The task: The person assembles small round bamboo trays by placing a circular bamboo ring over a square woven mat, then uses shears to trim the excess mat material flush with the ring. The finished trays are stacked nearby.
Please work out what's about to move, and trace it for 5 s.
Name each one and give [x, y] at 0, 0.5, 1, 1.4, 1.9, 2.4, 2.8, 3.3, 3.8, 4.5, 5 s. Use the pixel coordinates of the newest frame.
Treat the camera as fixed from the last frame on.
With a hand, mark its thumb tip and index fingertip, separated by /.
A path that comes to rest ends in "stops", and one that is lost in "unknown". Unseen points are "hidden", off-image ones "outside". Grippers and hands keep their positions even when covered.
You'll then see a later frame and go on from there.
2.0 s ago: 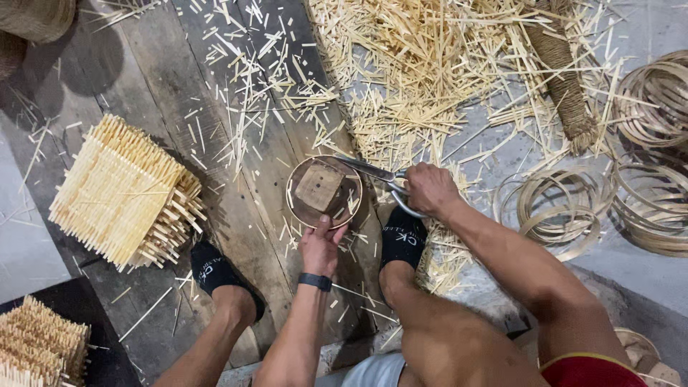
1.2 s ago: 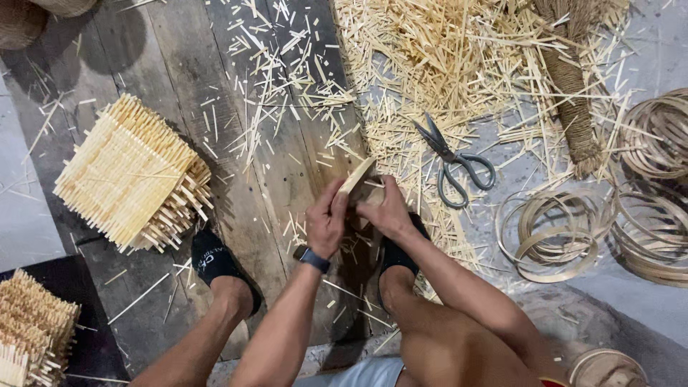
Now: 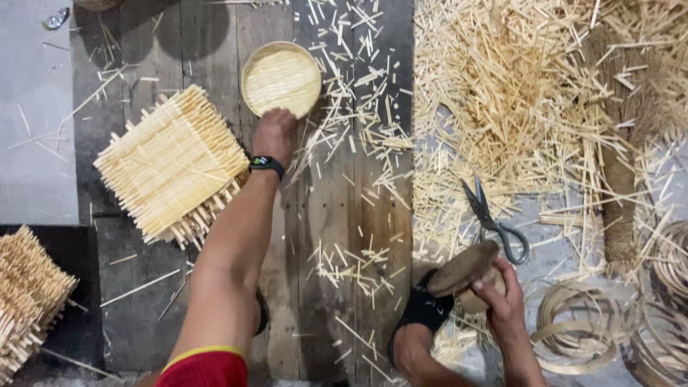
round wooden mold with block handle: [464, 270] [432, 251] [418, 259] [373, 214] [400, 240] hidden hidden hidden hidden hidden hidden
woven bamboo mat (tray base): [167, 169] [167, 169] [167, 169] [138, 170] [139, 170] [340, 204] [367, 223] [367, 228] [364, 232] [366, 244] [366, 244]
bamboo ring: hidden hidden hidden hidden hidden hidden hidden hidden hidden [608, 360] [474, 374]
left hand: [290, 125]/[294, 123] [282, 165]/[258, 131] [242, 172]/[225, 145] [193, 219]/[152, 171] [162, 208]/[152, 195] [323, 245]/[334, 230] [331, 220]/[316, 209] [352, 248]/[361, 210] [347, 272]/[366, 242] [444, 262]/[441, 233] [414, 289]/[427, 293]
right hand: [480, 283]/[486, 259] [456, 265]/[444, 239] [446, 269]/[430, 246] [386, 222]/[386, 200] [428, 242]/[422, 229] [433, 219]/[411, 219] [402, 227]/[409, 226] [399, 229]/[406, 229] [424, 237]/[430, 231] [605, 281]/[601, 284] [436, 353]/[445, 329]

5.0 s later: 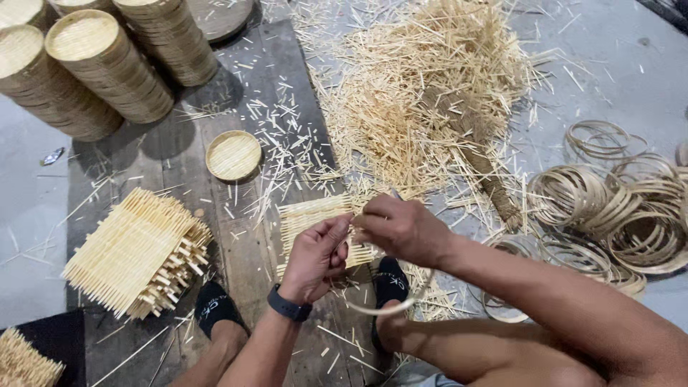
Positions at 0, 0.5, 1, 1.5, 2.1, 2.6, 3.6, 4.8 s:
bamboo ring: [389, 258] [362, 267] [371, 279] [308, 229] [317, 224] [323, 240] [325, 243] [326, 247]
left hand: [341, 223]/[353, 229] [315, 205]/[320, 251] [305, 212]/[323, 249] [257, 201]/[272, 204] [267, 204]/[274, 215] [290, 240]/[287, 237] [293, 241]/[289, 240] [316, 218]/[316, 222]
right hand: [355, 239]/[356, 224] [323, 253]/[336, 240] [330, 245]/[333, 237] [331, 228]/[335, 227] [352, 191]/[342, 203] [350, 229]/[354, 224] [351, 235]/[356, 230] [321, 216]/[329, 215]

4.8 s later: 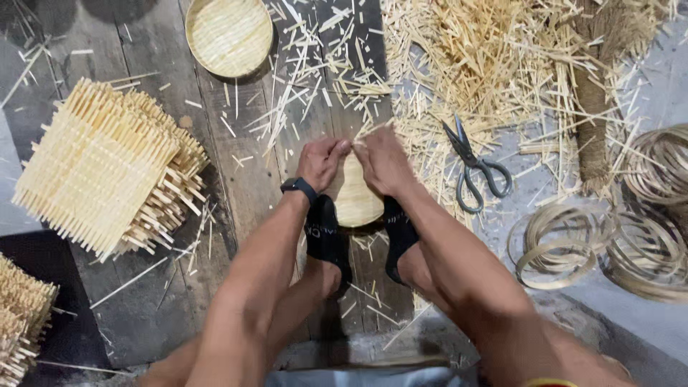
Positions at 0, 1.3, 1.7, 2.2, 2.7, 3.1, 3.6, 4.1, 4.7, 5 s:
metal shears: [471, 162] [460, 165] [438, 185] [417, 170] [406, 162] [404, 163] [406, 162] [415, 166] [411, 164] [420, 167]
round wooden mold with block handle: hidden [349, 173] [355, 179] [359, 183] [371, 185] [368, 187] [363, 183] [359, 182] stops
woven bamboo mat (tray base): [357, 188] [369, 177] [372, 182] [372, 189] [384, 190] [378, 191] [372, 187] stops
left hand: [346, 144]/[344, 145] [370, 180]/[331, 145] [368, 201]/[357, 154] [364, 206]/[365, 162] [377, 208]/[356, 158] [355, 216]/[368, 161] [367, 203]/[360, 158] [362, 207]/[362, 159] [377, 203]/[385, 183] [378, 200]/[360, 159]
right hand: [356, 148]/[365, 142] [465, 193]/[474, 177] [440, 197]/[459, 191] [419, 185]/[444, 167] [422, 176]/[440, 163] [423, 179]/[442, 166] [423, 179]/[439, 164] [424, 180]/[443, 173] [418, 178]/[438, 160] [424, 181]/[445, 163]

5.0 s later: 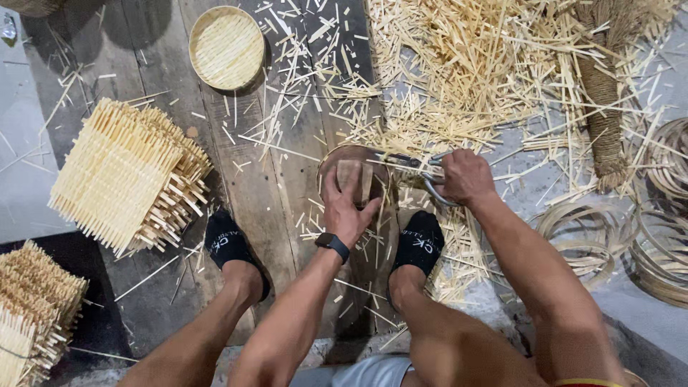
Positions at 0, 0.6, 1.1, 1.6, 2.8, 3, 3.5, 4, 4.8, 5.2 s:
metal shears: [421, 167] [415, 170] [472, 141] stops
round wooden mold with block handle: [355, 180] [363, 187] [362, 191] [371, 198] [366, 185] [370, 192] [389, 195] [396, 207] [411, 215] [402, 202]
woven bamboo mat (tray base): [355, 181] [361, 188] [362, 190] [373, 195] [365, 187] [361, 177] [341, 185] [322, 181] [224, 37] [221, 40]
left hand: [376, 201]/[355, 160] [357, 215]/[381, 180] [348, 154]/[340, 151] [363, 155]/[358, 154] [346, 202]/[348, 199] [343, 199]/[337, 182] [309, 160]/[319, 179] [356, 202]/[352, 181] [252, 86]/[257, 66] [279, 97]/[268, 67]
right hand: [428, 181]/[450, 162] [424, 184]/[448, 167] [430, 173]/[444, 155] [394, 181]/[400, 182] [390, 201]/[393, 205] [401, 194]/[392, 184] [407, 203]/[391, 185] [415, 218]/[406, 194] [430, 221]/[416, 206] [424, 207]/[409, 189]

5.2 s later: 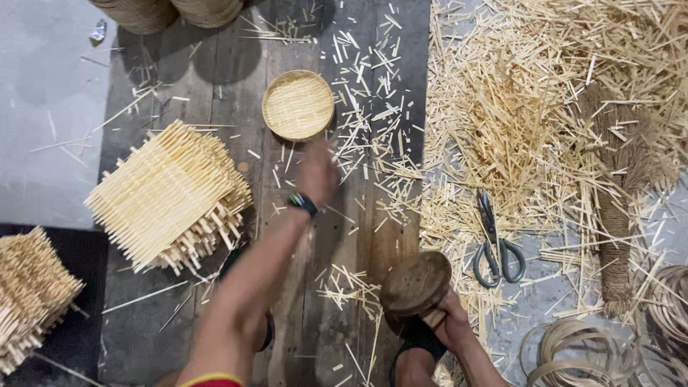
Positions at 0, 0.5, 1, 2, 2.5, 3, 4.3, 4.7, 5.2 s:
round wooden mold with block handle: [416, 285] [378, 243] [379, 240] hidden hidden hidden hidden hidden hidden
woven bamboo mat: [159, 195] [159, 195] [156, 179] [376, 255] [375, 257] [371, 264] [380, 273] stops
bamboo ring: hidden hidden hidden hidden hidden hidden hidden [605, 372] [528, 382]
left hand: [331, 164]/[329, 138] [307, 207]/[291, 185] [184, 204]/[183, 204] [339, 244]/[334, 232] [361, 295]/[382, 260] [347, 305]/[368, 270] [356, 292]/[352, 258] [409, 287]/[403, 258] [478, 296]/[484, 307]
right hand: [439, 297]/[425, 273] [402, 249]/[397, 245] [420, 262]/[409, 268] [413, 261]/[417, 259] [411, 264]/[415, 262] [539, 343]/[552, 345] [601, 370]/[606, 372] [624, 363]/[628, 361] [597, 373]/[587, 366]

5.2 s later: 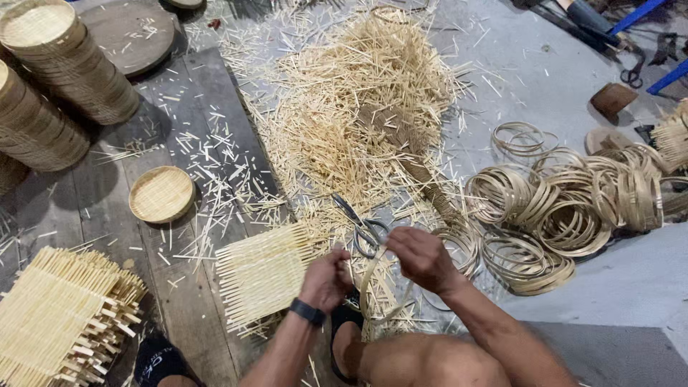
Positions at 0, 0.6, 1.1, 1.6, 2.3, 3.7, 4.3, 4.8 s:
bamboo ring: [385, 277] [326, 264] [300, 311] [319, 315] [265, 269] [275, 270] stops
left hand: [339, 248]/[347, 253] [295, 248]/[302, 244] [250, 231]/[273, 268] [234, 243]/[257, 281] [217, 234]/[220, 250] [243, 278]/[237, 275] [245, 278]/[239, 275] [247, 267]/[242, 263]
right hand: [400, 239]/[391, 238] [377, 246]/[375, 211] [272, 283]/[264, 275] [259, 285]/[259, 270] [296, 217]/[295, 242] [304, 257]/[308, 254] [304, 257]/[308, 252] [293, 273]/[299, 250]

